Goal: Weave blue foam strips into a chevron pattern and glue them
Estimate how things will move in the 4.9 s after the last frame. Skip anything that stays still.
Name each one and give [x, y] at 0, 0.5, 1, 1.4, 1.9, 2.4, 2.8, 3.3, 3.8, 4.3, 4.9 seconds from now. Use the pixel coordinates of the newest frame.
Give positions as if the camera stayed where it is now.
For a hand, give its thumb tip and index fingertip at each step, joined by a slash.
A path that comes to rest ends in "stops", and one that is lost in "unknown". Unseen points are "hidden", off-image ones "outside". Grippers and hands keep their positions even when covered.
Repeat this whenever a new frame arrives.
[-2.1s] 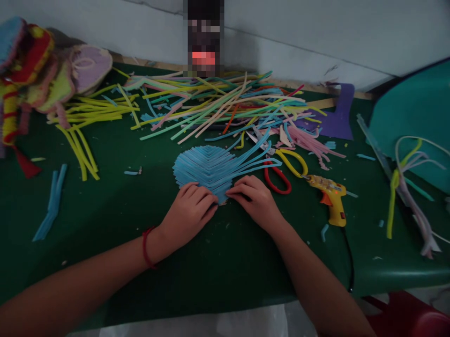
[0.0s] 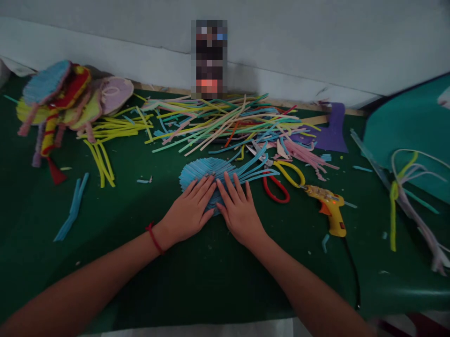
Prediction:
single blue strip: hidden hidden hidden hidden [202, 218] [198, 216] [211, 200] [239, 178] [234, 185] [218, 191] [207, 200]
left hand: [217, 209]/[219, 183] [212, 191]/[216, 174] [213, 150]/[212, 152] [212, 185]/[211, 185] [186, 209]/[190, 208] [181, 206]/[182, 206] [191, 208]/[196, 192] [209, 186]/[210, 189] [114, 156]/[121, 157] [157, 178]/[165, 172] [184, 204]/[186, 187]
right hand: [217, 203]/[215, 181] [232, 196]/[228, 176] [256, 188]/[249, 176] [250, 197]/[245, 185] [217, 224]/[218, 223] [215, 225]/[216, 228] [230, 209]/[229, 211] [254, 191]/[253, 193] [251, 195]/[248, 196] [235, 201]/[233, 201] [227, 208]/[223, 208]

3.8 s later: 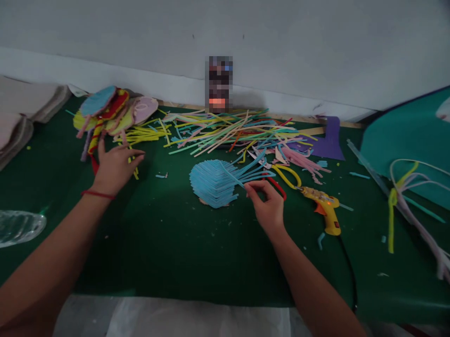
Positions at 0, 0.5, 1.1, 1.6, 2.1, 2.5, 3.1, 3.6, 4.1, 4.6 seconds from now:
single blue strip: [234, 178] [221, 184] [211, 191] [217, 197] [225, 207] [206, 215] [208, 207] [208, 209] [207, 208] [207, 205]
left hand: [142, 154]/[146, 156] [173, 171]/[180, 168] [193, 193]/[195, 180] [197, 201]/[200, 201] [206, 218]/[213, 210] [202, 212]/[204, 213] [202, 211]/[207, 206] [200, 201]/[199, 204] [198, 197]/[197, 204] [185, 191]/[192, 184]
right hand: [247, 186]/[246, 188] [234, 192]/[233, 193] [228, 198]/[225, 199] [223, 208]/[224, 195] [219, 206]/[217, 213] [209, 219]/[212, 226] [216, 212]/[213, 214] [216, 212]/[213, 214] [216, 213]/[213, 214] [217, 213]/[220, 221]

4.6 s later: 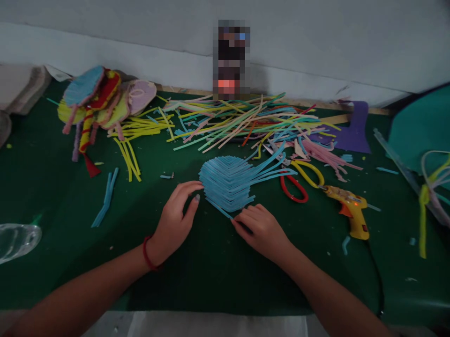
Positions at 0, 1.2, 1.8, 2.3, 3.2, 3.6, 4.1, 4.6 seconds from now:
yellow hot glue gun: [352, 203] [352, 203] [352, 203] [349, 202] [345, 200] [346, 199] [310, 208] [306, 211]
single blue strip: [221, 210] [229, 215] [233, 225] [239, 203] [239, 206] [239, 206] [239, 201] [235, 192]
left hand: [198, 197]/[204, 187] [221, 240]/[221, 209] [219, 233]/[218, 227] [212, 216]/[215, 219] [212, 215]/[217, 213] [213, 215]/[218, 214] [210, 211]/[219, 208] [207, 204]/[216, 200]
right hand: [235, 220]/[237, 228] [237, 225]/[240, 224] [245, 230]/[245, 228] [349, 201]/[344, 198] [333, 193]/[344, 194] [345, 207]/[353, 213] [320, 221]/[319, 221] [293, 184]/[300, 169]

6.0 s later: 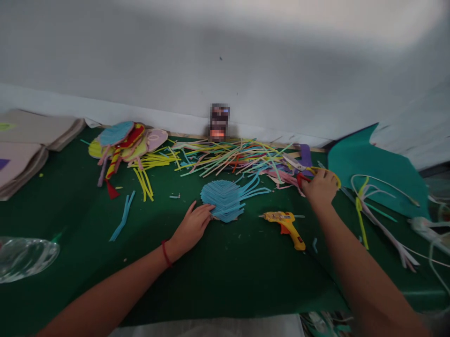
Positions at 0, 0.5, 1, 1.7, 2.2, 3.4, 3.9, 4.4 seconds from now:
scissors with red and yellow handles: [307, 174] [291, 173] [275, 171] [269, 181] [275, 180] [283, 171] [253, 190] [245, 202]
left hand: [210, 217]/[214, 219] [210, 217]/[214, 221] [214, 205]/[219, 207] [252, 142]/[248, 148] [273, 157]/[271, 159] unknown

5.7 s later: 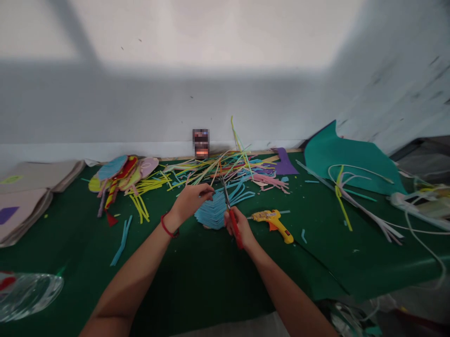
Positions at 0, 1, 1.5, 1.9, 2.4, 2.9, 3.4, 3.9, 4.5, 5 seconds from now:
yellow hot glue gun: [271, 219] [271, 219] [271, 219] [271, 218] [243, 213] [236, 218] [233, 221] [232, 221] [237, 225] [241, 226]
scissors with red and yellow handles: hidden [215, 197] [201, 197] stops
left hand: [212, 194]/[215, 195] [186, 201]/[188, 200] [194, 207]/[195, 205] [200, 210]/[203, 210] [197, 219]/[200, 219] stops

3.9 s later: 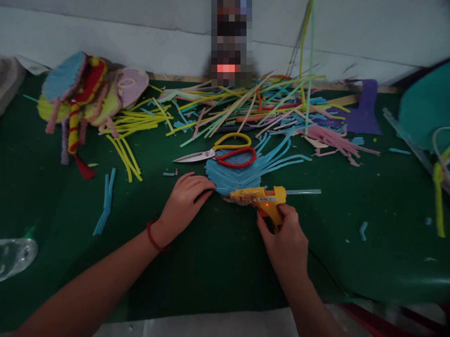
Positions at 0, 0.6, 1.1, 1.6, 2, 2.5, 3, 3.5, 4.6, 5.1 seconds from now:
yellow hot glue gun: [266, 198] [273, 205] [278, 208] [322, 204] [316, 202] [313, 200] [311, 200] [311, 200] [364, 155] [357, 154]
scissors with red and yellow handles: [215, 154] [215, 154] [215, 154] [215, 154] [215, 154] [215, 154] [215, 154] [215, 154] [222, 149] [226, 149]
left hand: [211, 191]/[217, 190] [211, 191]/[217, 189] [211, 191]/[217, 189] [222, 199]/[228, 201] [223, 200]/[228, 196] [236, 242]/[237, 208] [237, 239]/[236, 207] [235, 239]/[238, 207] [227, 140]/[227, 139] [241, 152]/[240, 148]
right hand: [261, 214]/[273, 208] [266, 221]/[279, 214] [269, 223]/[284, 218] [299, 215]/[328, 215] [295, 214]/[323, 214] [292, 212]/[320, 213] [291, 212]/[317, 211] [291, 212]/[318, 211] [336, 170]/[352, 170] [332, 170]/[343, 168]

